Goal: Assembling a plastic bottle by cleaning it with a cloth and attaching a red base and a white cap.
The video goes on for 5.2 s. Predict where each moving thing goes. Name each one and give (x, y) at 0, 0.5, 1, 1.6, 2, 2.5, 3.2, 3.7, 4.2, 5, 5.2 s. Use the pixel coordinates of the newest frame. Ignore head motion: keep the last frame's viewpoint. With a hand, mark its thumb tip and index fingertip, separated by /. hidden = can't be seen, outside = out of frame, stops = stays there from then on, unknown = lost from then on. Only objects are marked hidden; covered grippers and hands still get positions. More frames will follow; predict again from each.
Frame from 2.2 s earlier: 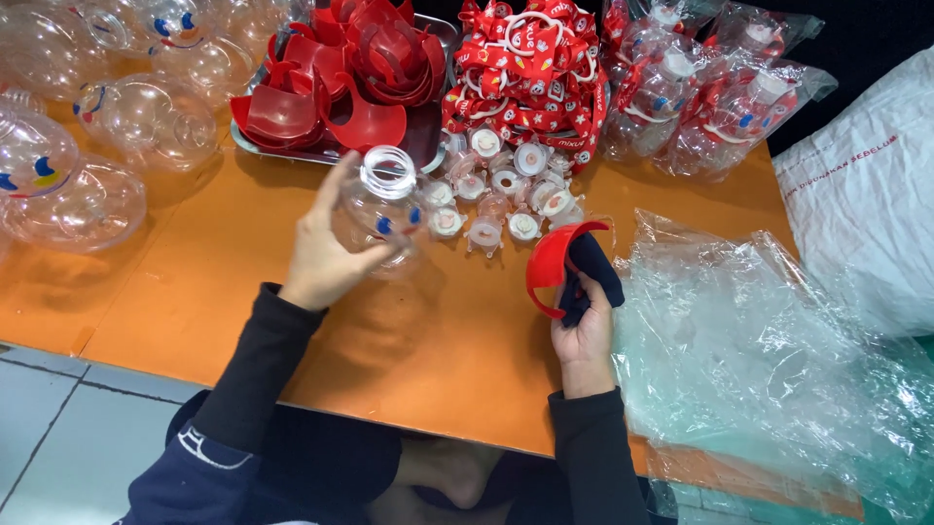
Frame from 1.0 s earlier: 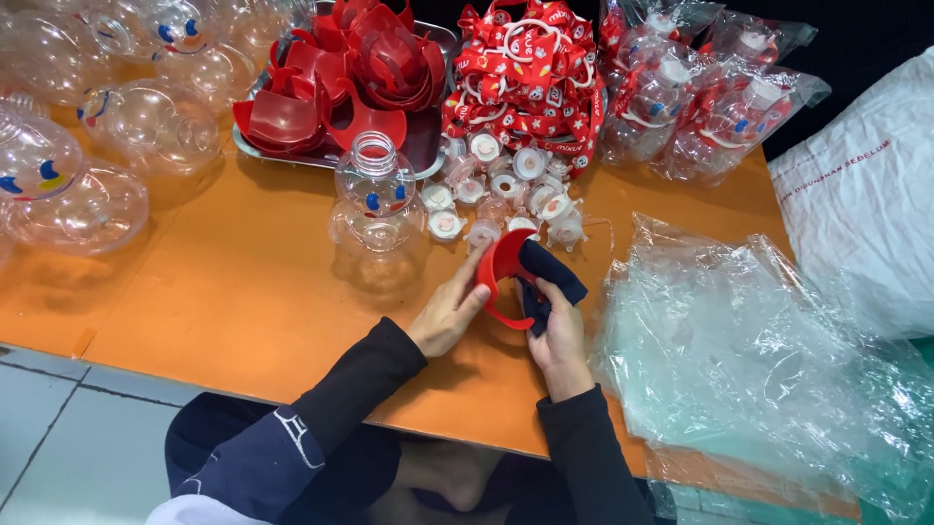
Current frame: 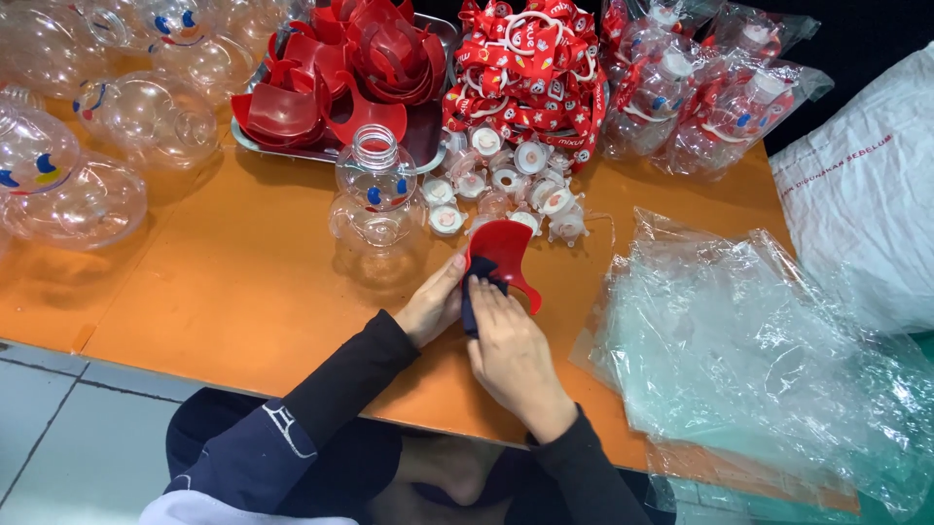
red curved plastic base piece: (502, 255) (503, 261) (501, 271) (487, 266) (489, 269) (494, 268) (488, 273) (497, 266) (484, 273) (493, 283) (487, 282)
navy cleaning cloth: (480, 290) (475, 307) (469, 323) (482, 339) (517, 283) (508, 301) (505, 284) (478, 297) (542, 315) (471, 305) (467, 308)
left hand: (464, 258)/(483, 234) (462, 258)/(481, 234) (466, 270)/(491, 249) (461, 273)/(479, 237) (469, 260)/(488, 232) (471, 259)/(489, 235) (470, 255)/(494, 242) (463, 255)/(496, 253) (462, 244)/(493, 252) (466, 254)/(497, 268) (458, 246)/(493, 262)
right hand: (472, 328)/(473, 277) (483, 341)/(468, 292) (476, 360)/(462, 313) (490, 380)/(466, 335) (535, 323)/(510, 277) (529, 334)/(504, 299) (522, 321)/(504, 272) (487, 330)/(476, 285) (561, 326)/(537, 282) (473, 343)/(460, 301) (443, 361)/(460, 297)

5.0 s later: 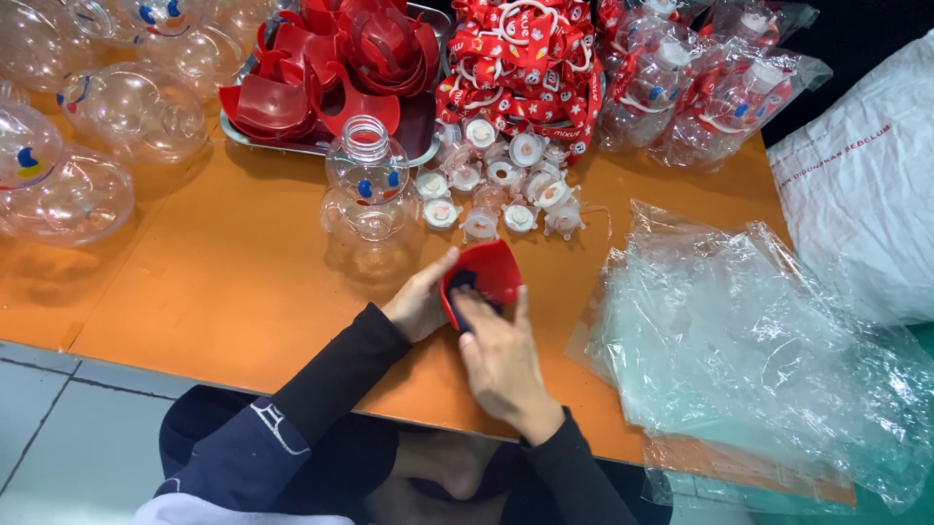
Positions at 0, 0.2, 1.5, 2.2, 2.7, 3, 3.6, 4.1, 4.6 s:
red curved plastic base piece: (486, 274) (480, 273) (469, 279) (490, 283) (452, 304) (461, 298) (472, 293) (479, 286) (469, 294)
navy cleaning cloth: (464, 296) (460, 299) (500, 279) (490, 304) (475, 303) (477, 302) (457, 309) (448, 302) (457, 294)
left hand: (459, 244)/(490, 259) (450, 237)/(486, 253) (461, 236)/(490, 263) (469, 249)/(500, 286) (465, 257)/(496, 261) (462, 255)/(495, 269) (451, 244)/(488, 275) (450, 242)/(484, 276) (458, 228)/(491, 254)
right hand: (467, 334)/(453, 292) (437, 352)/(453, 289) (497, 322)/(486, 264) (495, 336)/(486, 291) (437, 350)/(467, 284) (451, 343)/(460, 286) (444, 340)/(442, 287) (446, 341)/(442, 280) (453, 336)/(450, 272)

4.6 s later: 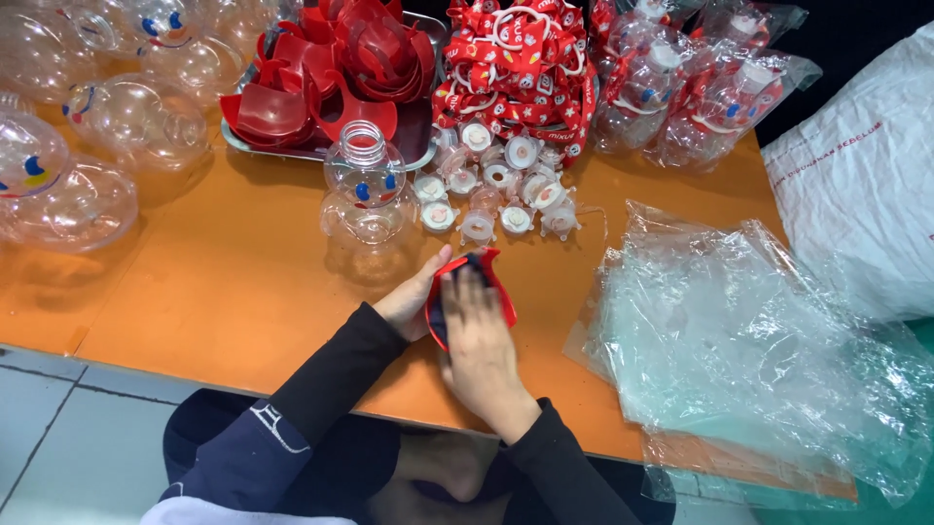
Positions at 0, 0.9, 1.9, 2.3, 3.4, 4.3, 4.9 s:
red curved plastic base piece: (468, 296) (460, 291) (497, 270) (472, 271) (466, 292) (486, 276) (479, 268)
navy cleaning cloth: (457, 296) (472, 307) (531, 312) (490, 278) (488, 279) (475, 280) (448, 297)
left hand: (457, 231)/(490, 256) (452, 233)/(486, 250) (460, 257)/(473, 242) (458, 275)/(470, 263) (469, 281)/(486, 271) (455, 261)/(474, 270) (435, 248)/(464, 253)
right hand: (453, 337)/(449, 274) (462, 347)/(449, 298) (534, 270)/(530, 259) (471, 309)/(479, 265) (479, 312)/(473, 270) (455, 317)/(450, 275) (440, 324)/(428, 291)

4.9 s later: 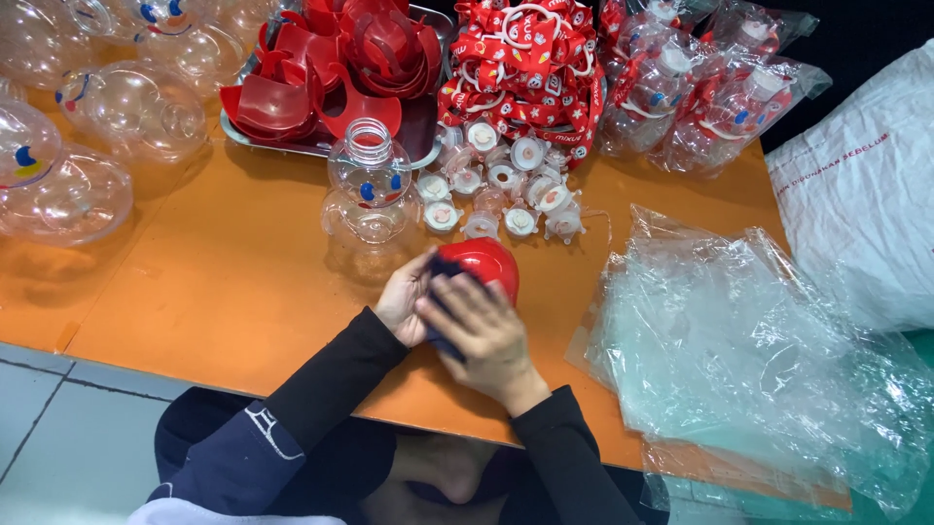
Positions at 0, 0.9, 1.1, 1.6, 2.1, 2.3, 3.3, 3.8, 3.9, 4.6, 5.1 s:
red curved plastic base piece: (482, 273) (463, 276) (478, 272) (460, 294) (463, 316) (464, 325) (481, 292) (441, 312) (494, 301) (457, 313) (438, 314)
navy cleaning cloth: (450, 302) (502, 277) (436, 309) (495, 284) (509, 274) (538, 286) (455, 333) (460, 272) (450, 292) (481, 278) (463, 270)
left hand: (437, 251)/(466, 257) (434, 238)/(459, 252) (442, 239)/(471, 256) (445, 246)/(462, 263) (442, 251)/(447, 293) (446, 253)/(441, 301) (417, 275)/(438, 298) (405, 274)/(425, 308) (407, 284)/(425, 308) (411, 271)/(427, 305) (398, 262)/(425, 300)
right hand: (441, 329)/(429, 295) (475, 310)/(477, 268) (429, 349)/(414, 309) (468, 320)/(468, 280) (508, 303)/(491, 274) (564, 289)/(539, 285) (460, 369)/(437, 329) (450, 308)/(445, 266) (436, 328)/(431, 283) (494, 318)/(487, 270) (444, 304)/(442, 261)

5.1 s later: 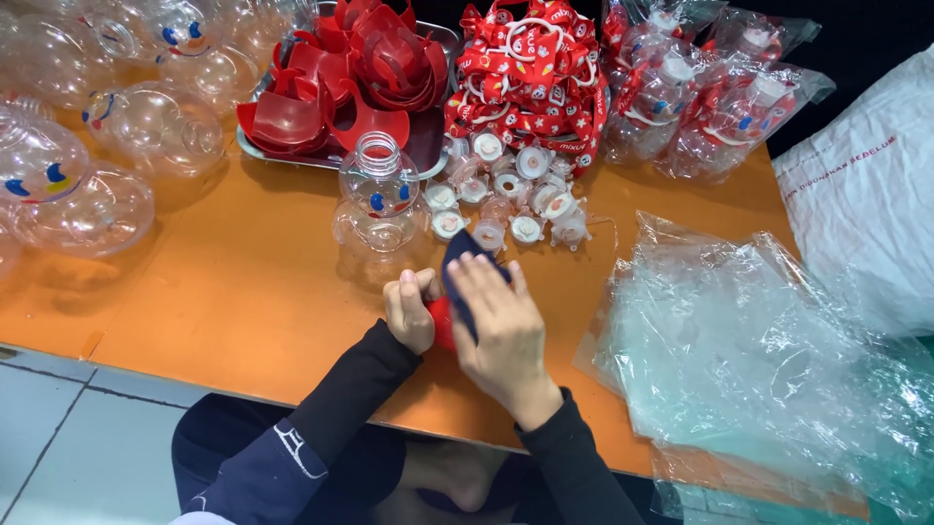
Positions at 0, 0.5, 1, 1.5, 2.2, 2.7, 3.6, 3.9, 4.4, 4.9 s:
clear snowman-shaped plastic bottle: (379, 203) (379, 203) (379, 203) (379, 203) (379, 203) (379, 203) (379, 203) (387, 215) (474, 318) (474, 317)
red curved plastic base piece: (444, 319) (461, 315) (477, 311) (461, 306) (467, 335) (476, 381) (545, 290) (557, 278) (546, 265) (500, 261)
navy cleaning cloth: (466, 274) (465, 287) (464, 288) (586, 239) (553, 282) stops
left hand: (405, 269)/(432, 305) (405, 267)/(430, 300) (403, 268)/(433, 303) (391, 268)/(419, 304) (428, 256)/(438, 302) (453, 276)/(466, 304) (411, 228)/(331, 177) (423, 249)/(355, 166) (472, 375)/(467, 267) (471, 381)/(458, 246)
right hand: (449, 309)/(447, 267) (446, 321)/(438, 277) (442, 326)/(433, 283) (591, 256)/(595, 228) (500, 314)/(521, 273) (485, 337)/(486, 324) (573, 289)/(581, 288) (590, 289)/(595, 265) (574, 280)/(584, 251) (532, 267)/(524, 242)

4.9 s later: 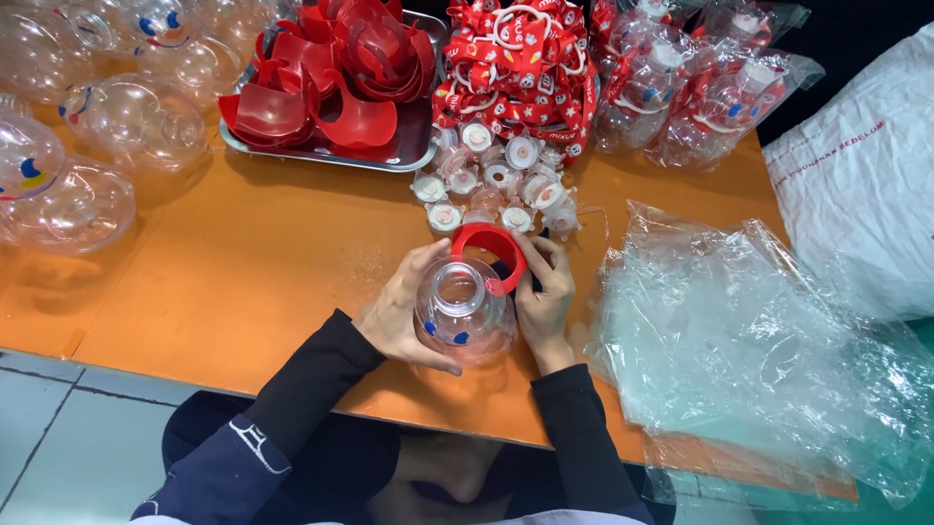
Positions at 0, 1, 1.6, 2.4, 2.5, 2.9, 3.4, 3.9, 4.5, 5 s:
clear snowman-shaped plastic bottle: (466, 309) (470, 295) (468, 295) (471, 294) (471, 293) (473, 293) (474, 290) (474, 284) (477, 264) (474, 267)
red curved plastic base piece: (492, 252) (478, 239) (473, 237) (475, 242) (477, 241) (482, 243) (488, 242) (490, 246) (475, 276) (473, 283)
left hand: (463, 373)/(448, 238) (472, 359)/(460, 249) (477, 358)/(465, 246) (476, 354)/(455, 263) (475, 354)/(455, 262) (475, 351)/(451, 266) (475, 351)/(449, 262) (480, 344)/(449, 263) (476, 331)/(437, 263) (481, 320)/(455, 235)
right hand: (524, 257)/(516, 232) (523, 272)/(495, 242) (504, 261)/(493, 239) (505, 259)/(506, 225) (508, 257)/(502, 224) (513, 259)/(505, 223) (520, 267)/(514, 228) (523, 265)/(507, 232) (519, 268)/(500, 238) (518, 274)/(503, 237)

